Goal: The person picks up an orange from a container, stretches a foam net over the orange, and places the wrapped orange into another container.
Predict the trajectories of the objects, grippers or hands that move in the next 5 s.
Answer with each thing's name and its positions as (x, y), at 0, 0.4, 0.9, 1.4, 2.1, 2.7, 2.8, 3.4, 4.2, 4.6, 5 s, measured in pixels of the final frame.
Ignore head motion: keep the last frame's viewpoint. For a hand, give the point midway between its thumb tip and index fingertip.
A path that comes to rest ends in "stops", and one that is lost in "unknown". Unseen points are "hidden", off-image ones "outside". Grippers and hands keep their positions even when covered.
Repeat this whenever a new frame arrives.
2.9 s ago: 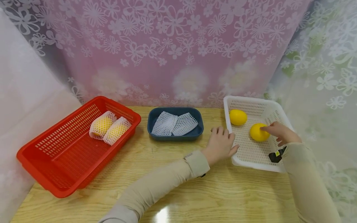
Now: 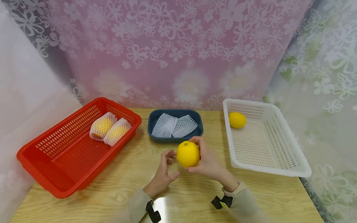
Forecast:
yellow orange: (188, 154) (177, 161) stops
white foam net: (165, 126) (165, 126) (165, 126) (165, 126) (165, 126) (165, 126) (165, 126) (165, 126) (163, 126) (163, 125) (165, 118)
right hand: (192, 155) (183, 161) (182, 162) (183, 164) (183, 164) (186, 158) (187, 155) (182, 126) (174, 130) (173, 126) (178, 119)

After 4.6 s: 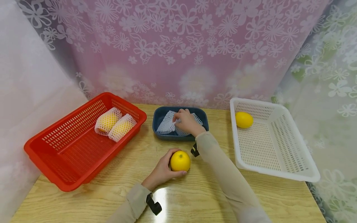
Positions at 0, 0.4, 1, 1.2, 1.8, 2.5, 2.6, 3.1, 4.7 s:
white foam net: (168, 123) (170, 116) (179, 113) (182, 123) (185, 132) (183, 138) (182, 138) (179, 140) (186, 155)
left hand: (187, 160) (187, 160) (188, 161) (188, 161) (188, 161) (187, 161) (187, 160) (178, 146) (176, 145)
right hand: (178, 124) (183, 117) (193, 122) (196, 129) (197, 140) (196, 145) (195, 145) (192, 149) (191, 139)

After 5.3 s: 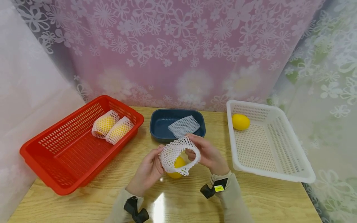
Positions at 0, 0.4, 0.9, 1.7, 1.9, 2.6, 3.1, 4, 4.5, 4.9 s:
yellow orange: (176, 168) (176, 168) (176, 168) (176, 166) (176, 166) (176, 165) (176, 164) (166, 158) (169, 156) (165, 154)
white foam net: (180, 156) (176, 160) (176, 166) (177, 167) (177, 166) (178, 165) (178, 165) (168, 161) (170, 158) (166, 155)
left hand: (167, 148) (163, 150) (168, 157) (172, 155) (171, 154) (182, 159) (185, 164) (171, 152) (173, 154) (167, 149)
right hand: (192, 138) (186, 145) (187, 152) (187, 153) (188, 154) (188, 154) (188, 155) (180, 154) stops

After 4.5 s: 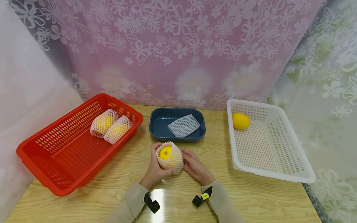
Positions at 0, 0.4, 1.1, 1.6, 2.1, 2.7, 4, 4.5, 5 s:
left hand: (173, 154) (167, 149) (168, 148) (170, 150) (171, 148) (167, 146) (161, 148) (166, 149) (169, 147)

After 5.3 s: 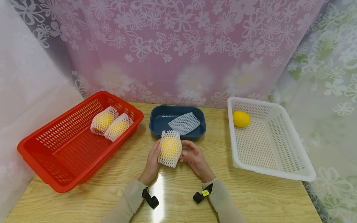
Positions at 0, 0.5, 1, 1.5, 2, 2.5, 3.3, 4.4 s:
yellow orange: (170, 147) (168, 150) (162, 148) (140, 146) (99, 132) (70, 130) (76, 138) (76, 143)
white foam net: (170, 149) (168, 151) (163, 149) (141, 147) (100, 133) (71, 131) (76, 139) (77, 145)
left hand: (167, 140) (171, 145) (164, 142) (142, 138) (101, 126) (80, 126) (85, 136) (84, 141)
right hand: (186, 148) (186, 148) (185, 148) (163, 146) (134, 143) (123, 144) stops

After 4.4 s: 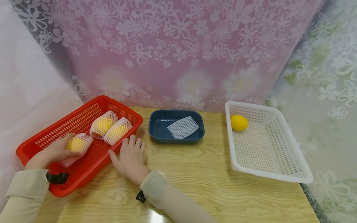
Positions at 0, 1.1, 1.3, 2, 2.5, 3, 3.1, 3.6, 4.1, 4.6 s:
yellow orange: (239, 123) (239, 123) (239, 123) (239, 123) (238, 122) (239, 127) (239, 127) (243, 122) (243, 112) (223, 114)
left hand: (83, 144) (145, 132) (166, 130) (217, 134) (234, 146) (234, 151) (235, 151) (234, 151) (233, 153) (217, 143)
right hand: (121, 149) (177, 137) (194, 134) (237, 111) (238, 117) (236, 124) (236, 124) (241, 118) (240, 109) (222, 113)

